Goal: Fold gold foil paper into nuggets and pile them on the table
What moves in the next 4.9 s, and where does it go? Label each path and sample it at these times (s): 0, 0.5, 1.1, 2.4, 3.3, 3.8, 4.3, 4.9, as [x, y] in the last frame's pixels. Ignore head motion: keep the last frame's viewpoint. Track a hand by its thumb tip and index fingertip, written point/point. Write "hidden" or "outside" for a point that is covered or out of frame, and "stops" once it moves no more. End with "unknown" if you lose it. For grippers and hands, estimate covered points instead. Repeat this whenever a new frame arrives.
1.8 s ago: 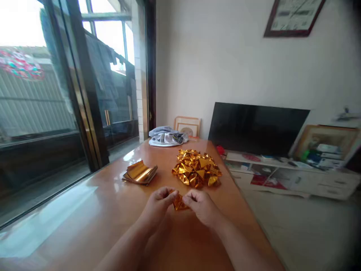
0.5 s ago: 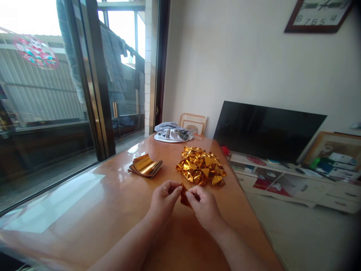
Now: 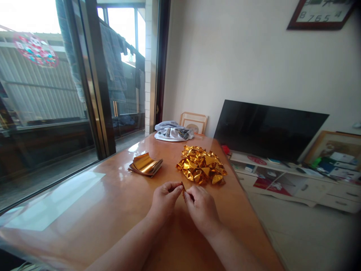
folded gold foil paper: [183, 190] [183, 190] [183, 198] [184, 196] [182, 196] [182, 201] [187, 206] [188, 204]
left hand: [184, 188]/[183, 186] [184, 187]/[182, 191] [184, 190]/[182, 190] [186, 192]/[182, 193] [181, 186]/[178, 184] [183, 189]/[181, 191] [187, 193]/[185, 195] [184, 192]/[181, 189]

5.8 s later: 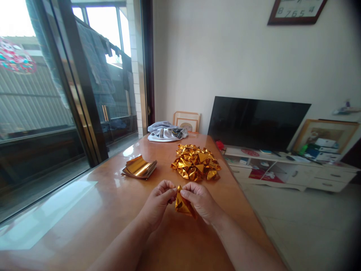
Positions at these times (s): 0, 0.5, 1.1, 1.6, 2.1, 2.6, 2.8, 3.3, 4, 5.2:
folded gold foil paper: [183, 202] [180, 202] [182, 202] [178, 201] [175, 196] [177, 199] [177, 198] [179, 202] [175, 196] [178, 198]
left hand: [177, 190]/[175, 192] [179, 190]/[179, 194] [178, 187]/[178, 198] [178, 187]/[176, 196] [172, 182]/[169, 195] [171, 180]/[170, 185] [175, 184]/[172, 195] [179, 191]/[178, 189] [179, 188]/[177, 196] [180, 190]/[179, 199]
right hand: [182, 192]/[183, 195] [180, 191]/[183, 196] [181, 191]/[183, 196] [179, 194]/[182, 200] [182, 196]/[183, 203] [185, 198]/[186, 203] [184, 196]/[186, 201] [188, 199]/[190, 203] [186, 190]/[184, 193] [184, 189]/[185, 194]

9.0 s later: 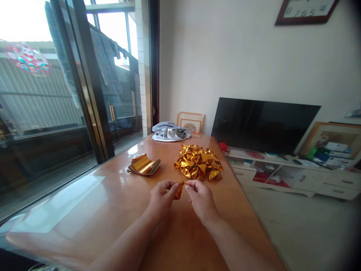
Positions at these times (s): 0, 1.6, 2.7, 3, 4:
folded gold foil paper: [178, 190] [180, 192] [182, 192] [184, 191] [185, 194]
right hand: [186, 185]/[185, 185] [186, 185]/[188, 188] [191, 181]/[191, 186] [192, 181]/[193, 177] [185, 187]/[185, 191]

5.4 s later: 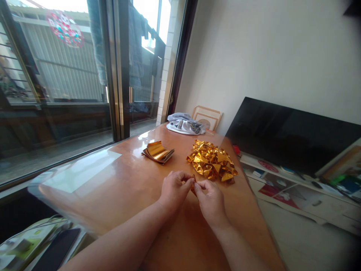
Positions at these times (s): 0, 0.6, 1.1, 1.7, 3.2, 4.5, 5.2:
left hand: [192, 180]/[192, 182] [195, 180]/[192, 181] [192, 181]/[191, 179] [193, 180]/[192, 181] [189, 173]/[189, 175] [189, 172]/[187, 174] [189, 173]/[187, 173]
right hand: [196, 184]/[194, 188] [195, 184]/[194, 188] [197, 183]/[195, 185] [196, 183]/[194, 186] [196, 183]/[194, 187] [208, 178]/[204, 179] [203, 182]/[201, 182]

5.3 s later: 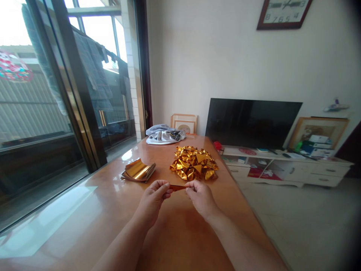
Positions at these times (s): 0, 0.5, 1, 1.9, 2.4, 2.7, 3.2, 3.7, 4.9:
left hand: [170, 184]/[169, 185] [171, 186]/[170, 189] [174, 190]/[174, 193] [172, 190]/[174, 186] [174, 192]/[174, 184] [175, 193]/[175, 184] [175, 192]/[174, 182] [174, 192]/[174, 184] [173, 190]/[174, 186]
right hand: [187, 188]/[185, 188] [184, 188]/[185, 189] [187, 191]/[188, 190] [186, 189]/[184, 186] [184, 192]/[179, 183] [184, 192]/[180, 182] [185, 191]/[181, 181] [185, 191]/[181, 182] [185, 190]/[181, 188]

